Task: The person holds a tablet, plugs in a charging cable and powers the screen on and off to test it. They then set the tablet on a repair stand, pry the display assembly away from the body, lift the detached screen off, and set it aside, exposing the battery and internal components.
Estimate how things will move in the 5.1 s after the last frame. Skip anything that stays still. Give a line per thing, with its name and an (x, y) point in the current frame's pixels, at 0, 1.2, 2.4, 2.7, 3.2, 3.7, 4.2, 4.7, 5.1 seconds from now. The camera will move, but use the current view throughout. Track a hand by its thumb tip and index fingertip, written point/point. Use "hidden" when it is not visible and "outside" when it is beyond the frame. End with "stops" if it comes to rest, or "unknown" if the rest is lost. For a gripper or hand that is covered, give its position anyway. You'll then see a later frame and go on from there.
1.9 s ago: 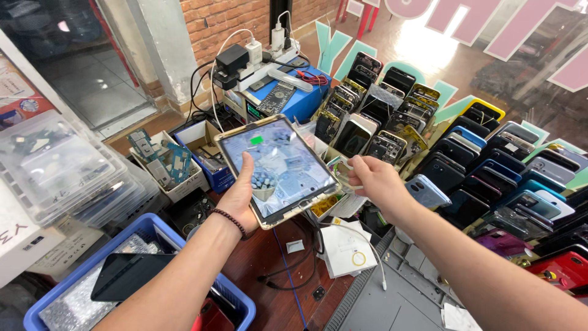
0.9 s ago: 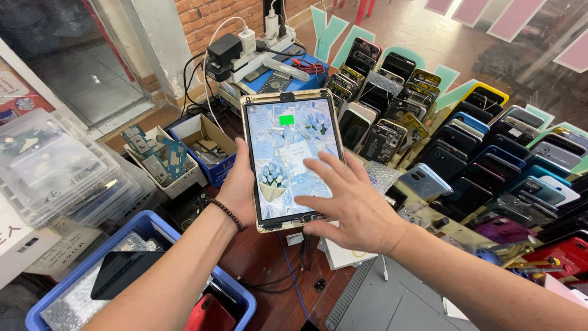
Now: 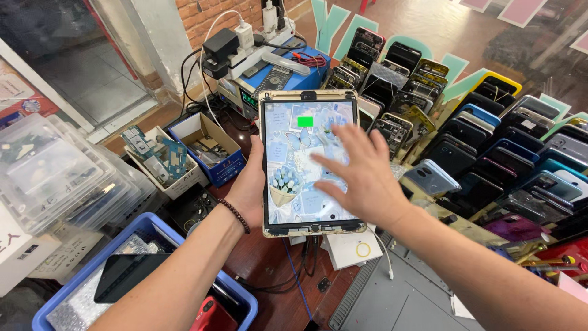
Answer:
left hand: (256, 134)/(308, 144) (250, 139)/(301, 149) (277, 123)/(309, 135) (275, 122)/(307, 134) (271, 126)/(305, 139) (272, 124)/(307, 139) (273, 125)/(305, 137) (273, 128)/(308, 143) (271, 130)/(307, 144)
right hand: (315, 188)/(312, 157) (375, 116)/(373, 100) (368, 95)/(358, 94) (369, 98)/(360, 97) (371, 102)/(360, 98) (371, 98)/(361, 97) (372, 100)/(363, 98) (371, 105)/(363, 102) (373, 110)/(365, 107)

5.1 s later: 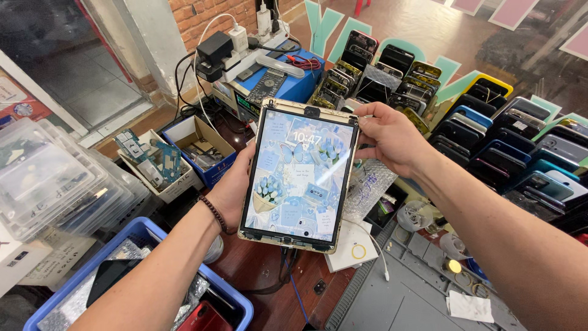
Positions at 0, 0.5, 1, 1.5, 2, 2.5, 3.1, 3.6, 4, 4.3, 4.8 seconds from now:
tablet with gold frame: (299, 175) (297, 174) (345, 184) (398, 193) (385, 206) (391, 213) (399, 211) (391, 207) stops
left hand: (259, 139)/(295, 152) (258, 139)/(295, 152) (302, 122)/(335, 175) (321, 152)/(350, 194) (311, 179)/(331, 199) (307, 165)/(347, 205) (315, 160)/(346, 199) (311, 156)/(340, 195) stops
right hand: (361, 118)/(353, 115) (359, 116)/(352, 112) (411, 150)/(407, 144) (467, 168)/(455, 160) (467, 182)/(462, 173) (480, 194)/(473, 183) (497, 193)/(484, 177) (480, 188)/(470, 179) (477, 188)/(470, 177) (480, 189)/(476, 175) (478, 190)/(469, 182)

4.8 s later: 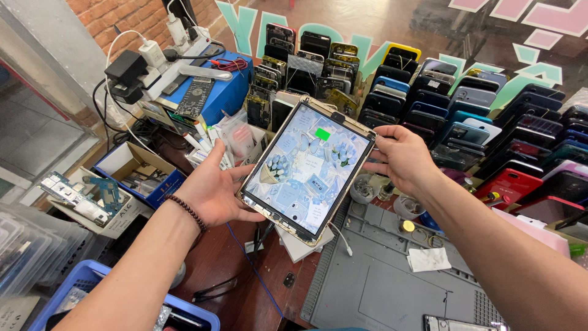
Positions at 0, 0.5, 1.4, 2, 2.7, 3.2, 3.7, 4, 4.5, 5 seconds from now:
tablet with gold frame: (307, 169) (304, 167) (305, 170) (302, 175) (302, 175) (300, 176) (301, 175) (302, 171) (301, 172) (296, 178)
left hand: (218, 139)/(261, 171) (220, 137)/(265, 171) (219, 135)/(260, 165) (239, 157)/(259, 171) (241, 155)/(262, 171) (238, 155)/(256, 175) (237, 149)/(258, 173) (236, 144)/(260, 170) (236, 148)/(259, 167) (237, 166)/(259, 164)
right hand: (377, 136)/(371, 132) (373, 135)/(372, 127) (376, 138)/(372, 125) (374, 140)/(363, 135) (368, 143)/(364, 143) (368, 142)/(362, 138) (371, 144)/(361, 143) (372, 142)/(367, 138) (372, 143)/(366, 138) (369, 142)/(358, 141)

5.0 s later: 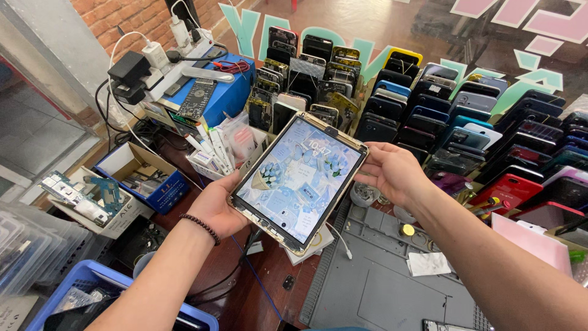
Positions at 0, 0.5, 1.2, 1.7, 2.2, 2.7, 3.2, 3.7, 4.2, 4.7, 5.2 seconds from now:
left hand: (240, 169)/(261, 167) (246, 174)/(265, 175) (246, 169)/(266, 171) (246, 167)/(262, 168) (253, 165)/(269, 166) (251, 165)/(267, 168) (252, 166)/(268, 166) (249, 166)/(266, 167) (249, 170)/(265, 171) (242, 169)/(260, 170) (242, 167)/(259, 168)
right hand: (371, 146)/(360, 145) (372, 149)/(364, 146) (371, 142)/(374, 125) (374, 142)/(376, 125) (378, 142)/(381, 126) (377, 142)/(377, 128) (378, 141)/(380, 125) (378, 138)/(380, 120) (377, 136)/(374, 122) (379, 128)/(366, 126) (372, 145)/(367, 140)

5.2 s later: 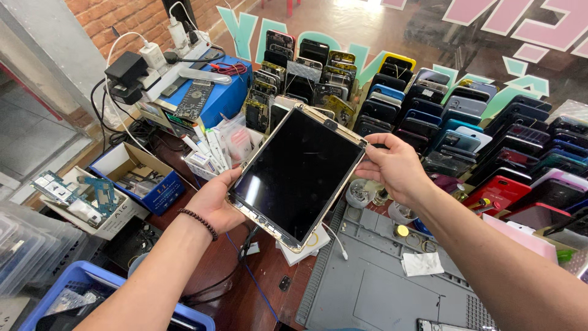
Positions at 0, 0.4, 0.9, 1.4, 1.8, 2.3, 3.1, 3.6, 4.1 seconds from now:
tablet with gold frame: (298, 176) (301, 179) (299, 181) (297, 175) (297, 174) (296, 174) (288, 181) stops
left hand: (240, 167)/(258, 168) (234, 160)/(257, 176) (232, 161)/(256, 177) (226, 156)/(251, 171) (225, 160)/(251, 170) (224, 160)/(249, 172) (226, 166)/(254, 179) stops
right hand: (368, 146)/(363, 141) (371, 151)/(368, 146) (368, 148)/(364, 145) (365, 148)/(362, 142) (365, 141)/(359, 137) (365, 141)/(360, 136) (346, 136)/(346, 130) (346, 140)/(344, 137) (344, 139)/(344, 136)

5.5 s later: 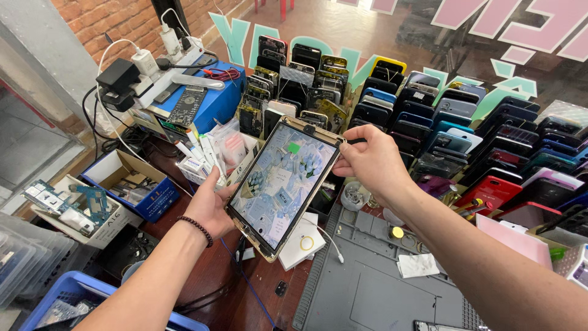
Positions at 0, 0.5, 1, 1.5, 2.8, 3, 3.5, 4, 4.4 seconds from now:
tablet with gold frame: (284, 186) (284, 188) (284, 189) (289, 186) (292, 174) (293, 178) (289, 182) (290, 185) (293, 187)
left hand: (214, 166)/(250, 183) (215, 168)/(249, 185) (218, 171)/(250, 184) (232, 178)/(254, 180) (235, 169)/(264, 170) (235, 171)/(263, 173) (236, 171)/(264, 173) (234, 171)/(261, 170) (243, 178)/(268, 179)
right hand: (342, 144)/(341, 138) (342, 146)/(341, 142) (343, 146)/(342, 143) (352, 136)/(349, 133) (359, 123)/(354, 116) (356, 118)/(350, 115) (352, 123)/(349, 114) (356, 131)/(356, 122) (354, 131)/(352, 125)

